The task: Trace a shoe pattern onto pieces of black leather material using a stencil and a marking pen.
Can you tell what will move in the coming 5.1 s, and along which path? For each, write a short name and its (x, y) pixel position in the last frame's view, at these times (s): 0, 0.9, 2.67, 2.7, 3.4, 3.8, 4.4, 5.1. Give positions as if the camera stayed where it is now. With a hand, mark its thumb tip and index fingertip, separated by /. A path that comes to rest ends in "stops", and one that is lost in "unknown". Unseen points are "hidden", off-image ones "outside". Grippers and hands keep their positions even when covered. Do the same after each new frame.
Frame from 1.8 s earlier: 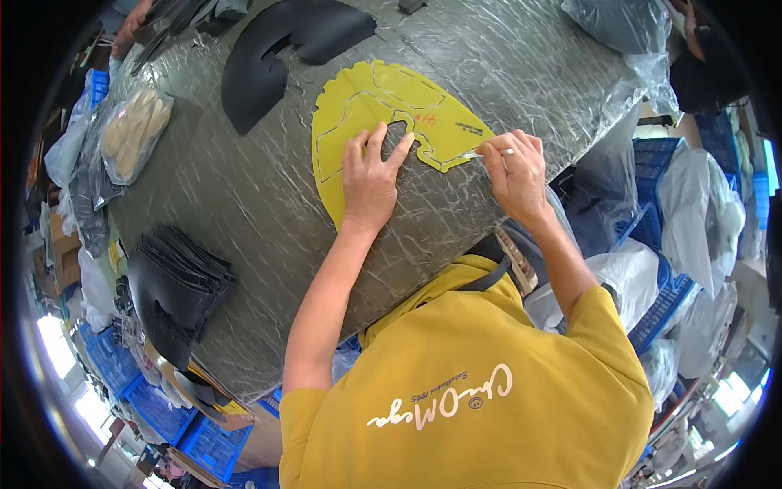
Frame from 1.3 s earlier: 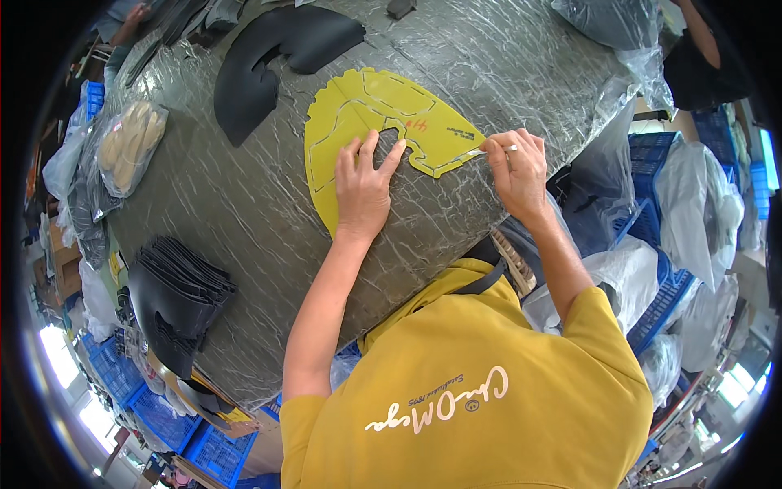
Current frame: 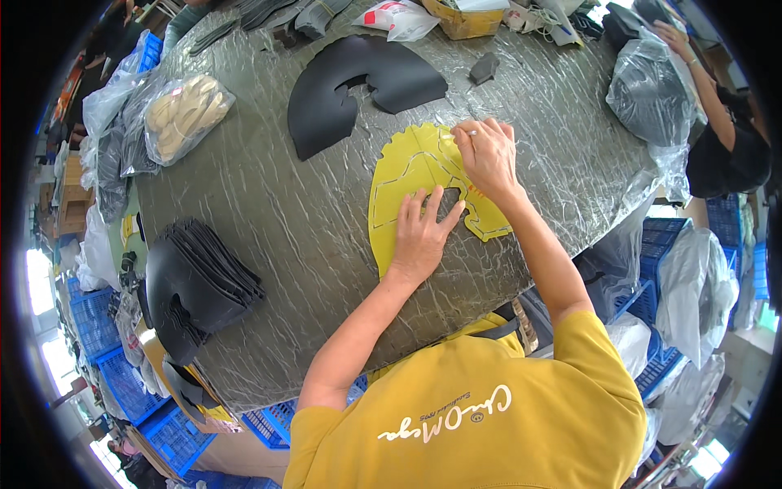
yellow shoe pattern stencil: (424, 169) (425, 171) (435, 167) (434, 167) (434, 170) (434, 168) (434, 168) (530, 71)
silver marking pen: (467, 133) (474, 153) (515, 168) (515, 167) (483, 141) (498, 153) (519, 137) (600, 145)
left hand: (439, 223)/(458, 203) (437, 221)/(457, 202) (429, 222)/(457, 202) (429, 222)/(457, 202) (433, 223)/(456, 204) (432, 223)/(456, 203) (430, 220)/(454, 201) (362, 201)/(348, 179)
right hand: (455, 130)/(457, 132) (471, 149)/(471, 153) (514, 164)/(513, 167) (515, 163)/(514, 166) (485, 138)/(481, 136) (497, 149)/(495, 150) (513, 143)/(507, 144) (585, 124)/(576, 116)

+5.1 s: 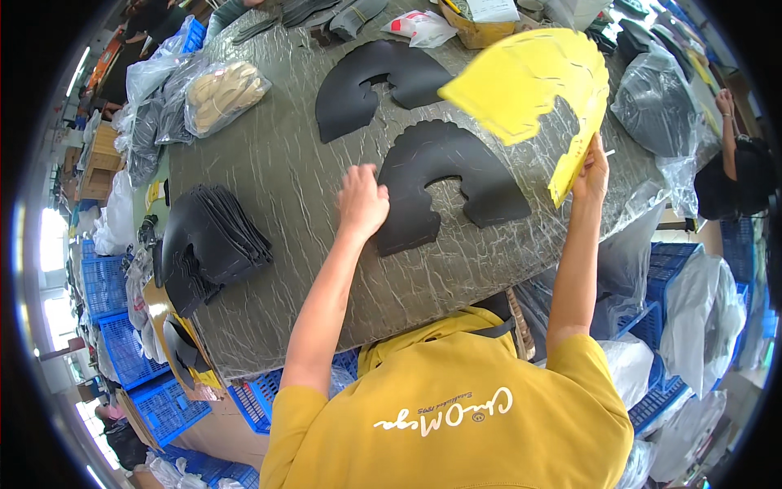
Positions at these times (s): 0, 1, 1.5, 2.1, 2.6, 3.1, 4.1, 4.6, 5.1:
yellow shoe pattern stencil: (544, 79) (575, 116) (570, 112) (552, 127) (551, 146) (545, 145) (505, 159) (442, 182) (437, 177)
silver marking pen: (608, 153) hidden hidden hidden (598, 169) (601, 169) (577, 158) (505, 157) (483, 154)
black leather piece: (442, 154) (459, 159) (313, 186) (206, 222) (200, 228) stops
black leather piece: (378, 60) (378, 60) (378, 60) (378, 60) (382, 62) (393, 82) (421, 174) (388, 182) hidden
left hand: (378, 182)/(368, 161) (425, 191)/(413, 168) (272, 225)/(262, 177) (168, 267)/(162, 248) (345, 108)/(326, 95) (353, 159)/(352, 134) (388, 265)/(391, 242) (416, 289)/(417, 254) (407, 277)/(412, 251)
right hand: (595, 132)/(586, 124) (600, 149)/(592, 141) (599, 146)/(590, 138) (594, 155)/(586, 146) (588, 162)/(579, 154) (588, 161)/(580, 148) (549, 154)/(537, 144) (487, 169)/(487, 155) (482, 162)/(482, 146)

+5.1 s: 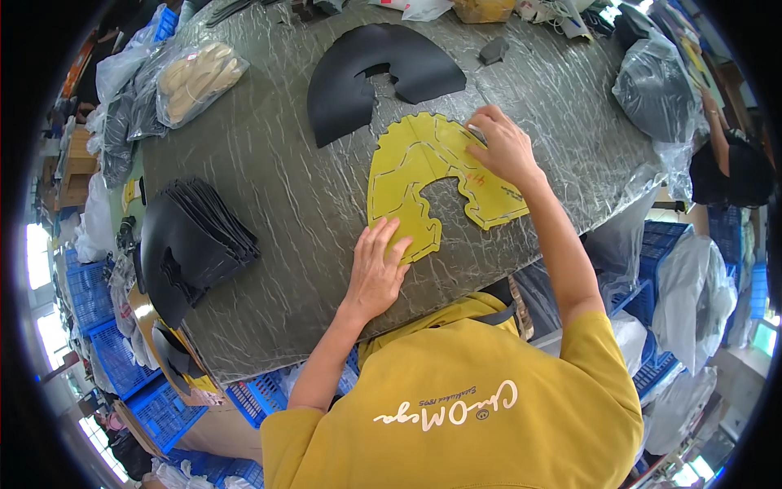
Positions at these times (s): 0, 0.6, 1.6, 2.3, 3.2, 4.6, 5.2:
yellow shoe pattern stencil: (430, 159) (427, 155) (425, 149) (427, 148) (428, 143) stops
silver marking pen: (477, 133) hidden hidden hidden (391, 187) (430, 165) (435, 158)
left hand: (403, 266)/(408, 239) (402, 259)/(412, 239) (401, 249)/(414, 221) (398, 244)/(414, 215) (406, 248)/(415, 222) (395, 246)/(414, 214) (396, 247)/(414, 216)
right hand: (476, 142)/(475, 124) (461, 171)/(449, 133) (458, 160)/(448, 127) (458, 159)/(448, 125) (382, 190)/(387, 189) (420, 166)/(421, 167) (424, 157)/(427, 157)

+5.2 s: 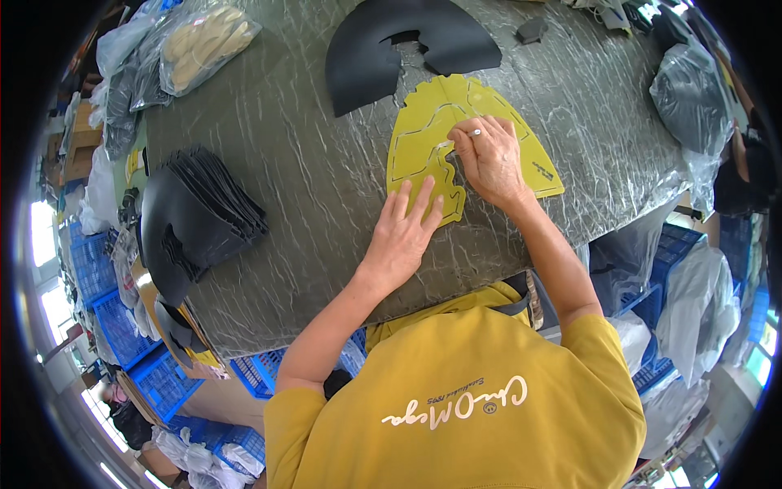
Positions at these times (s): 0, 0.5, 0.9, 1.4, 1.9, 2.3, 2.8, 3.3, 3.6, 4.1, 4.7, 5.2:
silver marking pen: (464, 137) (466, 140) (463, 151) (463, 160) (473, 169) (471, 181) (475, 197) (482, 195) (484, 203) (482, 213) (452, 221) (441, 224)
right hand: (452, 134)/(455, 135) (459, 135)/(462, 134) (454, 147)/(455, 148) (456, 156)/(458, 155) (463, 163)/(464, 165) (463, 175)/(465, 175) (468, 190)/(468, 192) (473, 192)/(476, 193) (475, 199)/(478, 200) (475, 209)/(478, 210) (443, 222)/(443, 218) (432, 223)/(433, 221)

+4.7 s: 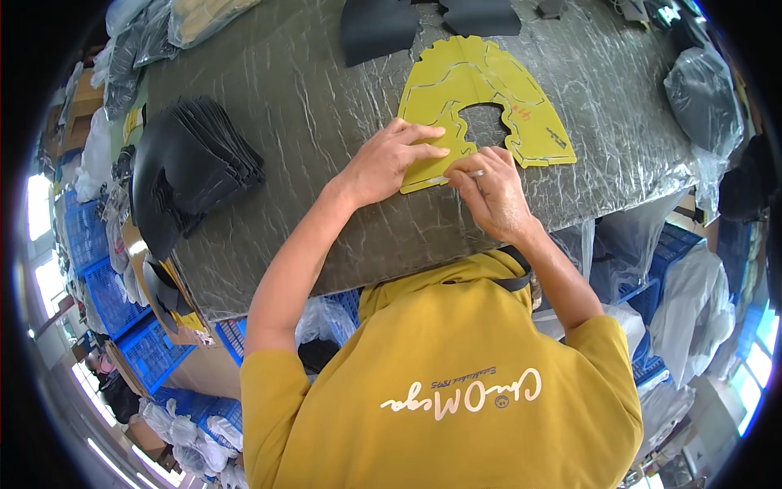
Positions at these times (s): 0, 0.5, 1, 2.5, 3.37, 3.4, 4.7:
silver marking pen: (462, 176) (451, 179) (461, 174) (506, 152) (532, 103) (532, 102) (509, 84)
left hand: (409, 161)/(443, 150) (412, 162)/(446, 149) (413, 161)/(445, 150) (415, 166)/(450, 148) (473, 149)/(502, 129) (473, 149)/(501, 130) (479, 156)/(505, 133)
right hand: (453, 176)/(453, 173) (440, 177)/(442, 175) (455, 172)/(458, 172) (493, 150)/(490, 146) (516, 166)/(531, 115) (516, 166)/(531, 115) (523, 79)/(504, 82)

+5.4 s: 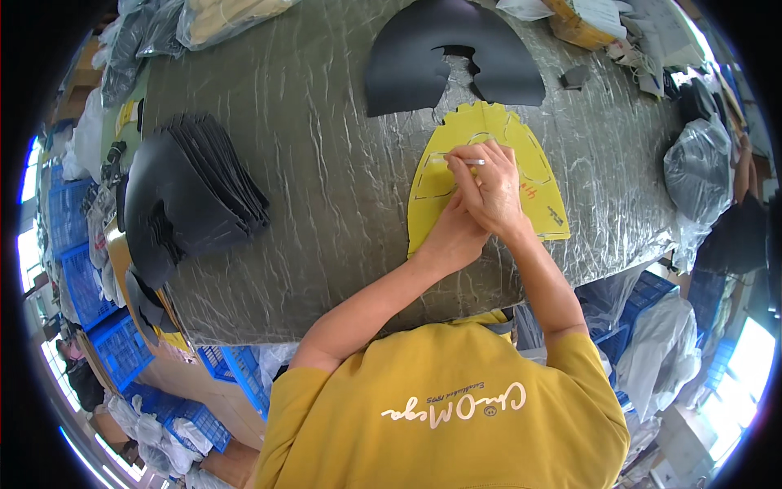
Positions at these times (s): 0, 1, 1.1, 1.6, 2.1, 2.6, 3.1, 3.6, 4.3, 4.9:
silver marking pen: (462, 161) (459, 155) (463, 152) (474, 153) (503, 143) (506, 136) (522, 146) (524, 157) (531, 175) (530, 178)
right hand: (454, 160)/(454, 160) (446, 157)/(448, 156) (452, 151)/(452, 151) (467, 150)/(467, 150) (491, 139)/(492, 138) (499, 133)/(496, 133) (516, 139)/(516, 139) (518, 153)/(519, 153) (528, 167)/(527, 168) (528, 171)/(526, 172)

